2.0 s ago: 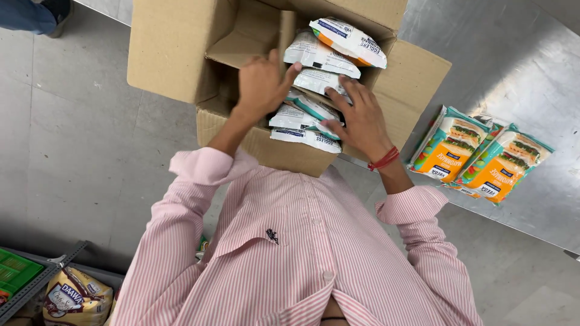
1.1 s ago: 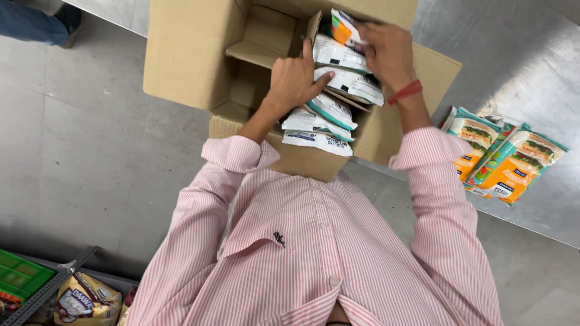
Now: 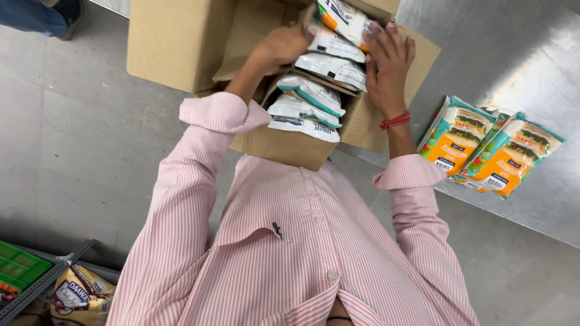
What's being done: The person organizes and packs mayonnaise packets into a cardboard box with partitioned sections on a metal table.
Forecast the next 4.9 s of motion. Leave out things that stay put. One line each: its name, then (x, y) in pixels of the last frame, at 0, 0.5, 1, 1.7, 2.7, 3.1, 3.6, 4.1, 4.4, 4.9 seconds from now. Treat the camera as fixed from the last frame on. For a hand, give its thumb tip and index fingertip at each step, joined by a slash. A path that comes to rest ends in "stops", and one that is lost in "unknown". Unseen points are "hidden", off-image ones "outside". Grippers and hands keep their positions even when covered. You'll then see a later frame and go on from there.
cardboard box: (285, 68) (287, 46) (267, 70) (321, 85) (334, 84) stops
white and orange mayonnaise packet: (344, 20) (359, 15) (359, 15) (359, 15) (415, 54) (421, 65) (408, 62) (410, 54) (397, 45) (414, 57)
white mayonnaise packet: (335, 43) (335, 43) (335, 43) (335, 43) (335, 43) (419, 88) (388, 79) (389, 76) (375, 65) (375, 64)
left hand: (309, 28)/(295, 28) (261, 29)/(260, 21) (184, 78)/(170, 68) (231, 81)/(242, 33) (374, 77)/(381, 52) (375, 37)/(384, 45) (370, 34)/(380, 50) (373, 22)/(388, 39) (367, 18)/(385, 33) (378, 28)/(387, 30)
right hand: (370, 55)/(369, 34) (310, 119)/(314, 99) (300, 130)/(305, 120) (347, 135)/(354, 137) (413, 99)/(415, 102) (424, 110)/(421, 104) (414, 105)/(413, 93) (407, 99)/(426, 79) (387, 85)/(398, 55) (382, 71)/(393, 40)

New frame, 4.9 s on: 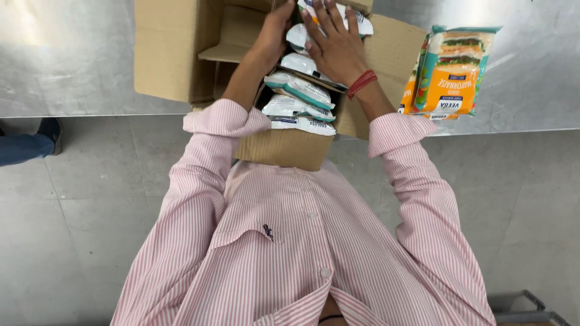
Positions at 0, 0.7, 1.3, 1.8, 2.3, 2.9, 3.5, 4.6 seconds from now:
white and orange mayonnaise packet: (335, 18) (372, 45) stops
white mayonnaise packet: (301, 38) (356, 59) stops
white and teal mayonnaise packet: (300, 90) (325, 98) (325, 108) (332, 103) (334, 103) (335, 103) (337, 97) (342, 89)
white mayonnaise packet: (297, 108) (322, 118) (326, 127) (330, 126) (325, 123) (325, 123) (328, 118) (340, 107)
white mayonnaise packet: (302, 125) (302, 125) (332, 144) (331, 142) (330, 140) (330, 140) (330, 140) (321, 127)
left hand: (291, 3)/(305, 3) (289, 113)/(296, 101) (302, 122)/(301, 117) (298, 115)/(295, 115) (304, 87)/(311, 93) (299, 90)/(307, 98) (310, 79)/(323, 89) (306, 75)/(322, 86)
right hand: (307, 42)/(306, 9) (335, 109)/(339, 100) (353, 116)/(365, 115) (365, 117)/(366, 117) (365, 115)/(372, 120) (373, 116)/(371, 116) (361, 131)/(360, 130) (344, 133)/(347, 132)

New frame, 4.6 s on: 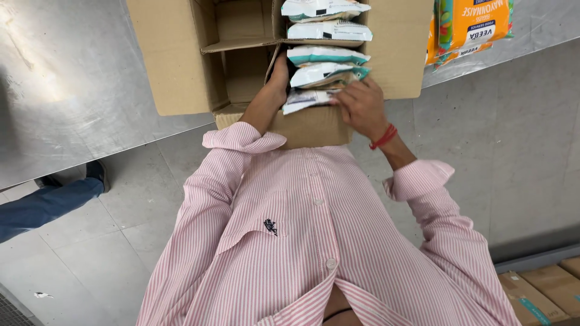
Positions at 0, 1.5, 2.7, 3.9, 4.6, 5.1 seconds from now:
white and teal mayonnaise packet: (328, 55) (335, 62) (322, 69) stops
white mayonnaise packet: (328, 74) (325, 81) (321, 86) stops
white mayonnaise packet: (313, 100) (327, 102) (321, 106) stops
orange and teal mayonnaise packet: (476, 18) (476, 18) (476, 18) (481, 18) outside (465, 9)
left hand: (287, 52)/(308, 59) (296, 60)/(319, 64) (289, 63)/(293, 58) (275, 70)/(275, 70) (245, 87)/(248, 90) (216, 108)/(222, 109)
right hand: (334, 99)/(337, 97) (344, 92)/(344, 75) (253, 61)/(261, 43) (484, 20)/(477, 16) (471, 5)/outside (518, 23)/(524, 6)

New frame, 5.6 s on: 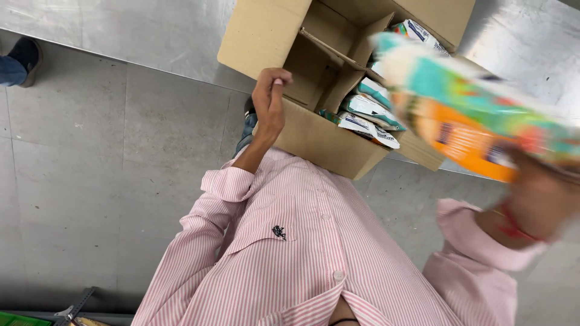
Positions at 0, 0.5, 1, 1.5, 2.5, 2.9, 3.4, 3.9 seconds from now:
orange and teal mayonnaise packet: (476, 113) (305, 102) (309, 100) (311, 106) (304, 107) (302, 105) (299, 108) (311, 113)
orange and teal mayonnaise packet: (484, 127) (484, 127) (484, 127) (470, 130) (468, 120) (462, 123) (562, 128) (332, 77)
left hand: (281, 80)/(290, 78) (326, 89)/(325, 91) (328, 94)/(317, 102) (324, 98)/(313, 100) (315, 100)/(310, 98) (312, 100)/(307, 100) (305, 99)/(300, 95) (306, 104)/(305, 100)
right hand: (477, 136)/(490, 128) (319, 111)/(312, 102) (420, 126)/(421, 124) (476, 135)/(460, 133) (464, 135)/(460, 127) (460, 141)/(458, 136) (572, 174)/outside (356, 90)/(353, 63)

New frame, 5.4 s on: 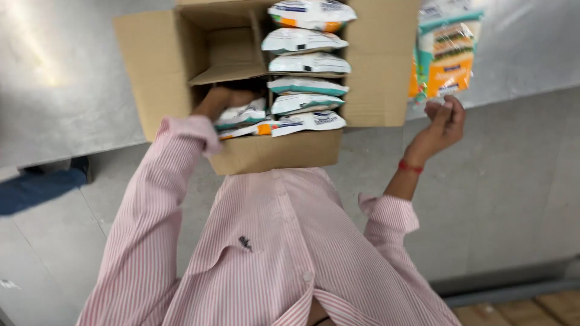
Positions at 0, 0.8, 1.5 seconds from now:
orange and teal mayonnaise packet: (243, 114) (233, 122) (229, 122)
orange and teal mayonnaise packet: (449, 54) (443, 64) (443, 76)
right hand: (450, 101)/(447, 96) (443, 70)/(435, 64) (440, 95)/(445, 84)

